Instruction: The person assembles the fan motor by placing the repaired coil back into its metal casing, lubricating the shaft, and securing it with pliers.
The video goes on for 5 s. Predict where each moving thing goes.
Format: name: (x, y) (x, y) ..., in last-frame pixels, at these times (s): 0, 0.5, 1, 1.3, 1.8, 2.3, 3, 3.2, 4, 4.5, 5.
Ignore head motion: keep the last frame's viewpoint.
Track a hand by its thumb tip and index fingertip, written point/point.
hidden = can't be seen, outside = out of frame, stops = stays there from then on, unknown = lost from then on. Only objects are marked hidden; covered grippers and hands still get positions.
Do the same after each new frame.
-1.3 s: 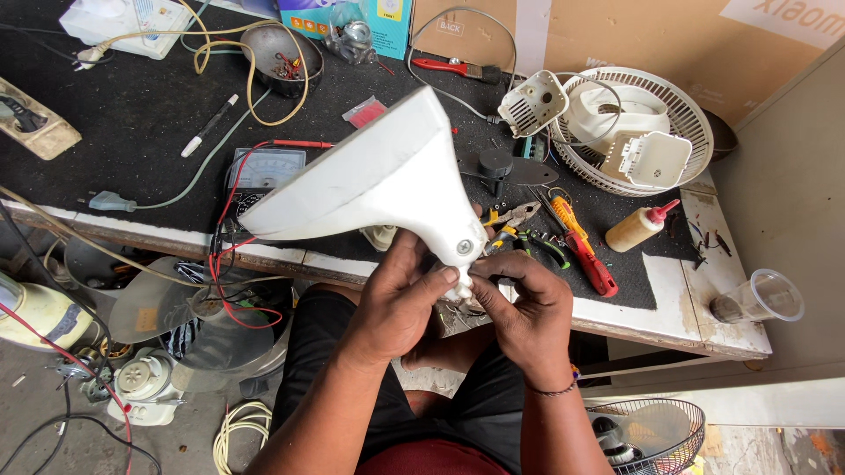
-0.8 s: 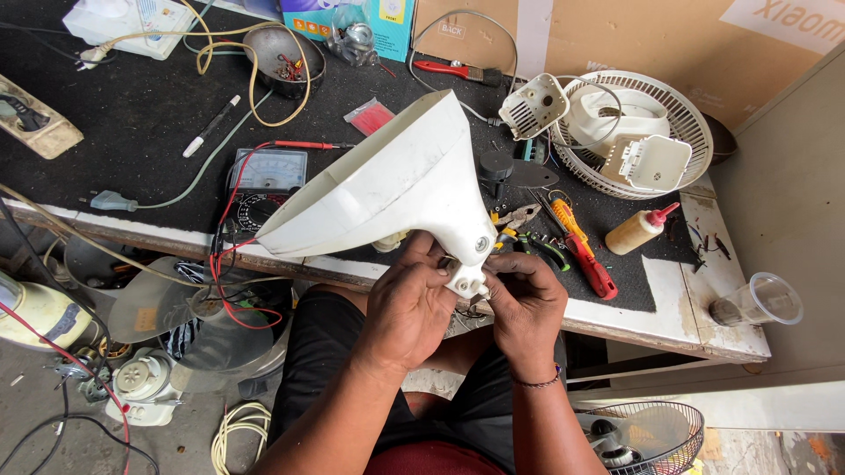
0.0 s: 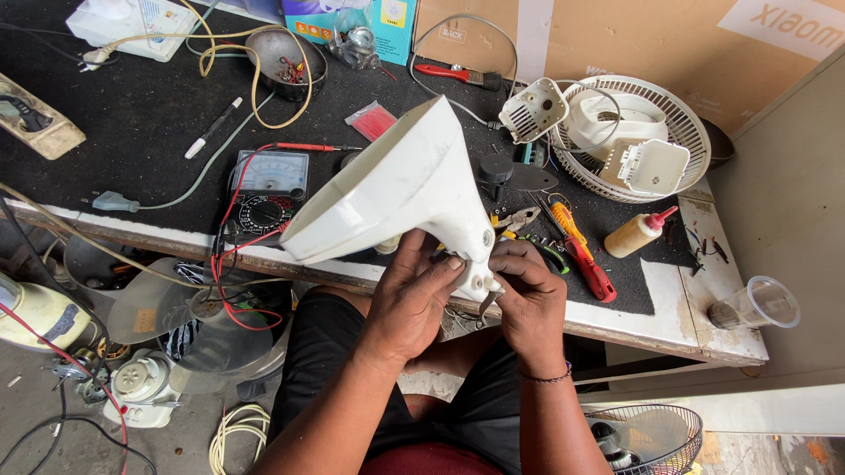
white plastic fan base housing: (412, 193) (424, 192) (434, 196) (437, 197) (438, 193) (449, 194) (443, 196) (443, 196) (450, 189) (467, 152) (481, 163)
left hand: (458, 261)/(444, 202) (465, 261)/(435, 201) (472, 265)/(447, 215) (473, 263)/(449, 216) (471, 263)/(445, 208) (476, 275)/(452, 215) (465, 254)/(452, 216) (462, 255)/(446, 215) (465, 252)/(428, 203) (454, 218)/(414, 163) (449, 221)/(409, 159)
right hand: (483, 272)/(487, 263) (483, 290)/(486, 269) (483, 281)/(477, 270) (486, 282)/(477, 265) (484, 286)/(484, 271) (489, 284)/(497, 266) (485, 291)/(492, 270) (482, 292)/(486, 268) (462, 271)/(476, 252) (469, 229)/(475, 223) (489, 210)/(495, 201)

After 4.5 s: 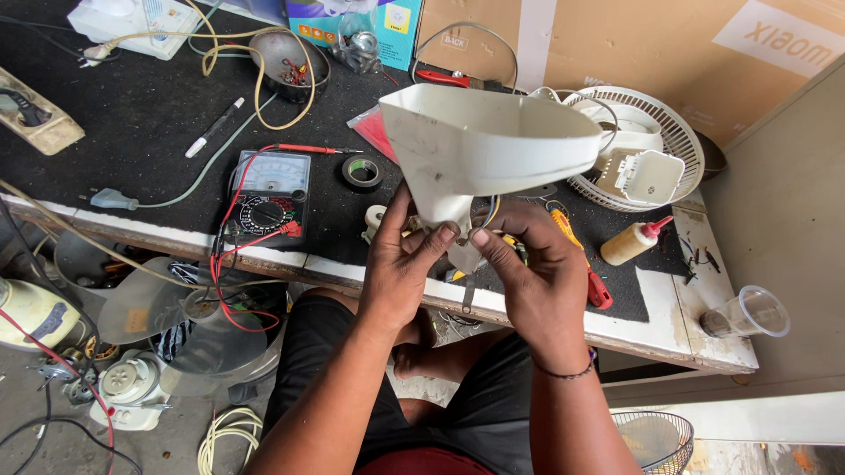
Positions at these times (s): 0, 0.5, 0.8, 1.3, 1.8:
white plastic fan base housing: (473, 158) (486, 170) (464, 161) stops
left hand: (458, 223)/(419, 168) (453, 226)/(414, 163) (443, 219)/(403, 160) stops
right hand: (474, 234)/(479, 229) (493, 216)/(499, 208) (537, 217)/(543, 205) (494, 240)/(497, 222) (492, 233)/(493, 233)

